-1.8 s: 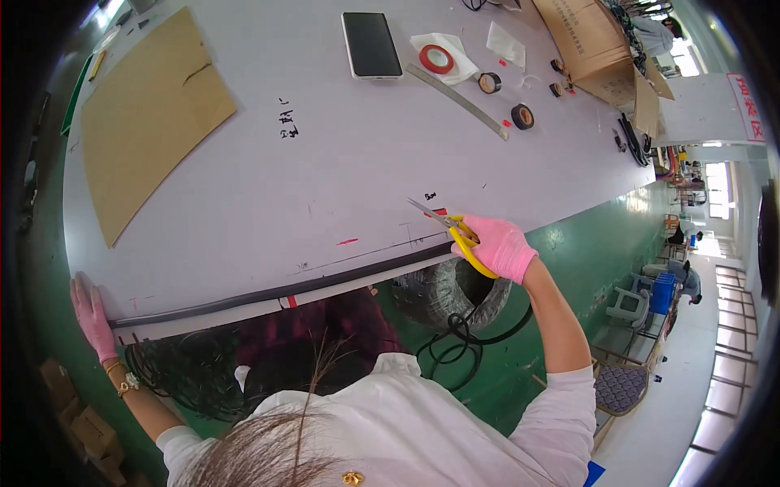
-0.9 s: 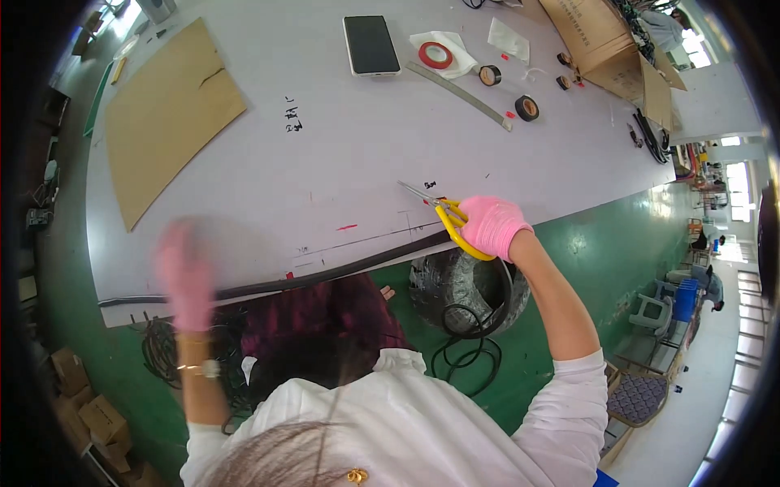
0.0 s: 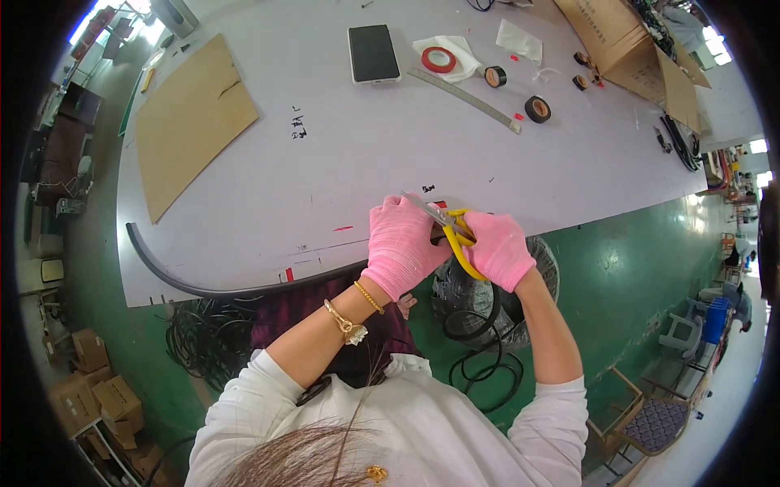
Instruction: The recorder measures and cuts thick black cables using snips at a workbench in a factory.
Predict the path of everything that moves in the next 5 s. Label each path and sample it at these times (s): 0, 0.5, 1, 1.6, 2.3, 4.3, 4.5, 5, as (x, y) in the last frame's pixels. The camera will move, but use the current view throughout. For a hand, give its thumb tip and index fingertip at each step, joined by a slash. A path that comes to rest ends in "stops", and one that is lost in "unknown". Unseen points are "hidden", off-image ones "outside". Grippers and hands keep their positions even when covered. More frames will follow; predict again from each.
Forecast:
yellow-handled snips: (451, 231) (504, 350) (414, 335) (384, 352) (349, 363) (358, 385) (360, 390) (448, 402)
long thick black cable: (305, 282) (427, 255) (386, 281) (373, 291) (365, 315) (364, 338) (366, 347) (353, 327)
left hand: (443, 236)/(428, 227) (408, 249)/(407, 243) (348, 277)/(347, 270) (339, 301)/(342, 297) (323, 320)/(329, 310) (329, 367)/(386, 322) (335, 376)/(388, 367) (326, 371)/(383, 345)
right hand: (461, 246)/(472, 236) (455, 320)/(462, 317) (388, 353)/(408, 321) (370, 372)/(361, 352) (336, 371)/(322, 370) (330, 395)/(337, 398) (333, 402)/(340, 403) (380, 395)/(404, 388)

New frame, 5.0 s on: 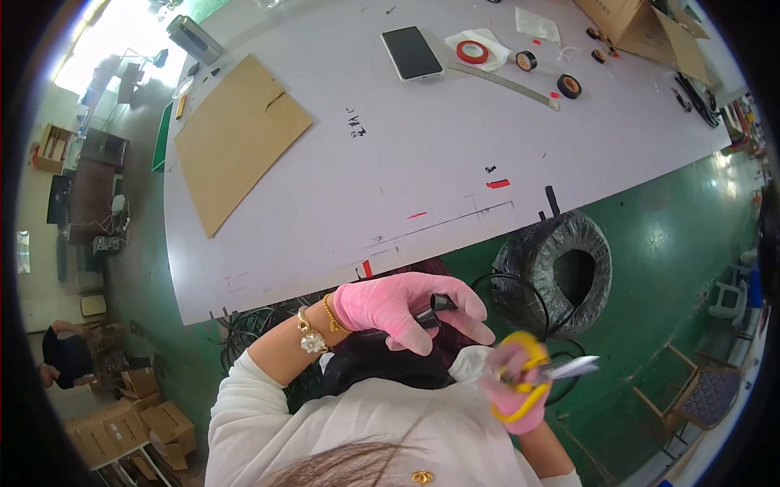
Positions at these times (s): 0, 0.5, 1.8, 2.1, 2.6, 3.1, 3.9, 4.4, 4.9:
yellow-handled snips: (534, 375) (505, 343) (433, 372) (426, 348) (419, 333) (431, 323) (370, 313) (316, 258) (321, 259)
long thick black cable: (444, 302) (468, 303) (369, 327) (331, 326) (343, 343) (312, 340) (251, 322) (246, 282) (253, 281)
left hand: (420, 351)/(474, 316) (412, 384)/(443, 277) (350, 353)/(366, 345) (332, 341)/(347, 352) (339, 353)/(352, 345) (311, 351)/(325, 350) (158, 299)/(178, 311) (197, 279)/(183, 279) (206, 272)/(212, 286)
right hand: (466, 378)/(489, 368) (450, 327)/(480, 330) (413, 328)/(395, 346) (386, 348)/(400, 333) (403, 376)/(425, 321) (403, 363)/(433, 313) (351, 340)/(355, 324) (314, 271)/(308, 261) (320, 268)/(311, 260)

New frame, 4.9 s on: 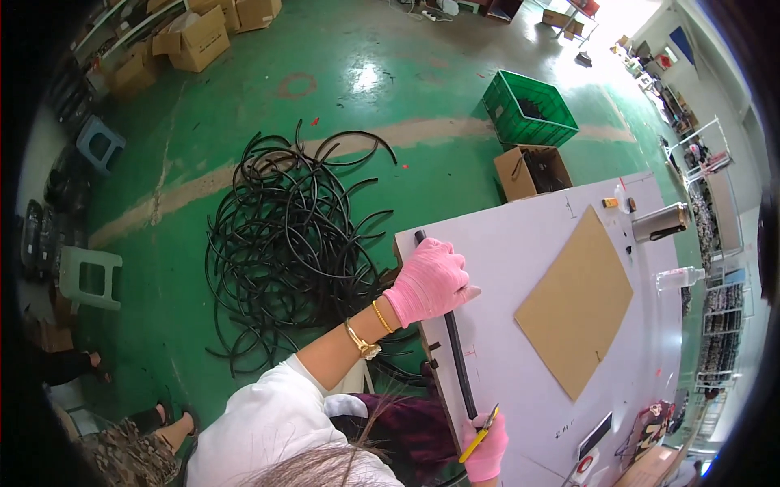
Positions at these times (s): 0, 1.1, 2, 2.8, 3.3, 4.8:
yellow-handled snips: (481, 435) (472, 468) outside outside outside outside
long thick black cable: (458, 359) (450, 392) (460, 452) (473, 455) (488, 458) outside
left hand: (473, 292)/(449, 289) (435, 253)/(453, 221) (431, 216)/(451, 197) (463, 313)/(484, 297) outside outside
right hand: (467, 423)/(480, 425) (456, 461)/(468, 455) outside outside outside outside

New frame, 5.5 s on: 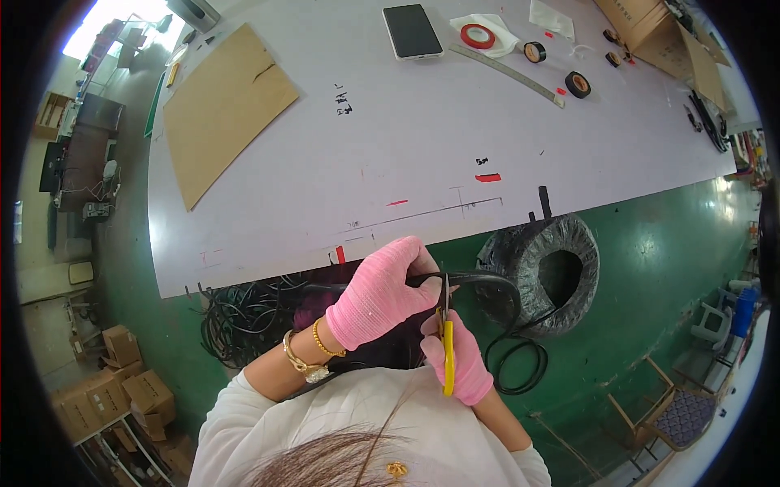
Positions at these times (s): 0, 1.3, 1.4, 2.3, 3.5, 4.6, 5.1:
yellow-handled snips: (446, 336) (446, 339) (448, 342) (521, 358) (545, 212) hidden hidden
long thick black cable: (463, 278) (466, 282) (469, 285) (463, 310) (236, 279) (296, 214) (289, 226)
left hand: (431, 285)/(425, 277) (423, 287)/(437, 249) (426, 299)/(456, 248) (411, 335)/(467, 316) (128, 272)/(137, 275) (188, 251)/(192, 265) (192, 261)/(193, 269)
right hand: (424, 338)/(426, 330) (420, 342)/(427, 345) (433, 335)/(424, 346) (500, 334)/(523, 331) (518, 205)/(527, 190) (529, 169)/(508, 147) (488, 165)/(499, 151)

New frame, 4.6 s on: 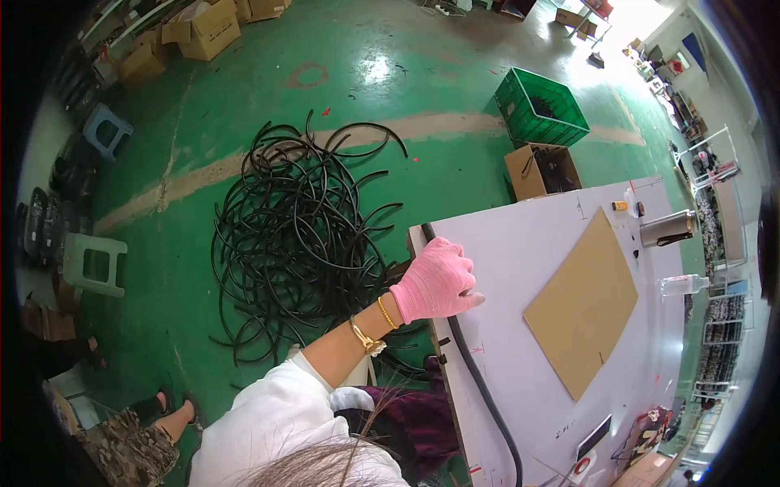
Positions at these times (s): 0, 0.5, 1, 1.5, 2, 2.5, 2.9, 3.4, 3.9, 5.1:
long thick black cable: (481, 384) (477, 391) (476, 436) (462, 456) (458, 451) (453, 442) (463, 454) (466, 466) (472, 469) outside
left hand: (476, 298)/(454, 292) (466, 306)/(452, 297) (451, 263)/(479, 231) (446, 238)/(469, 211) unknown

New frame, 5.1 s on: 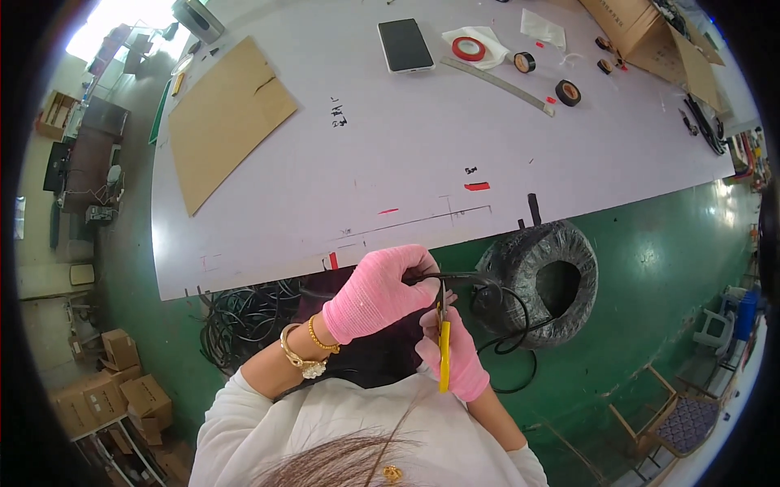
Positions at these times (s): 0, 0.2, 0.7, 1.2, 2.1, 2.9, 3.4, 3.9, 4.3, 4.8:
yellow-handled snips: (444, 334) (441, 335) (441, 332) (441, 336) (304, 321) (293, 276) (233, 251) (233, 256) (231, 257) (237, 268)
long thick black cable: (461, 276) (455, 279) (455, 276) (454, 282) (264, 294) (219, 269) (192, 264) (210, 265) (209, 267) (213, 277)
left hand: (427, 287)/(429, 280) (424, 290)/(425, 284) (417, 285)/(420, 268) (418, 294)/(460, 276) (276, 303)/(281, 269) (176, 255)/(183, 241) (165, 270)/(167, 254) (185, 248)/(190, 260) (185, 252)/(191, 265) (191, 261)/(170, 249)
right hand: (421, 335)/(424, 321) (410, 343)/(418, 325) (429, 322)/(422, 329) (425, 341)/(424, 340) (306, 328)/(319, 310) (284, 292)/(287, 270) (232, 264)/(232, 254) (231, 264)/(231, 252) (230, 266)/(230, 254) (238, 276)/(233, 259)

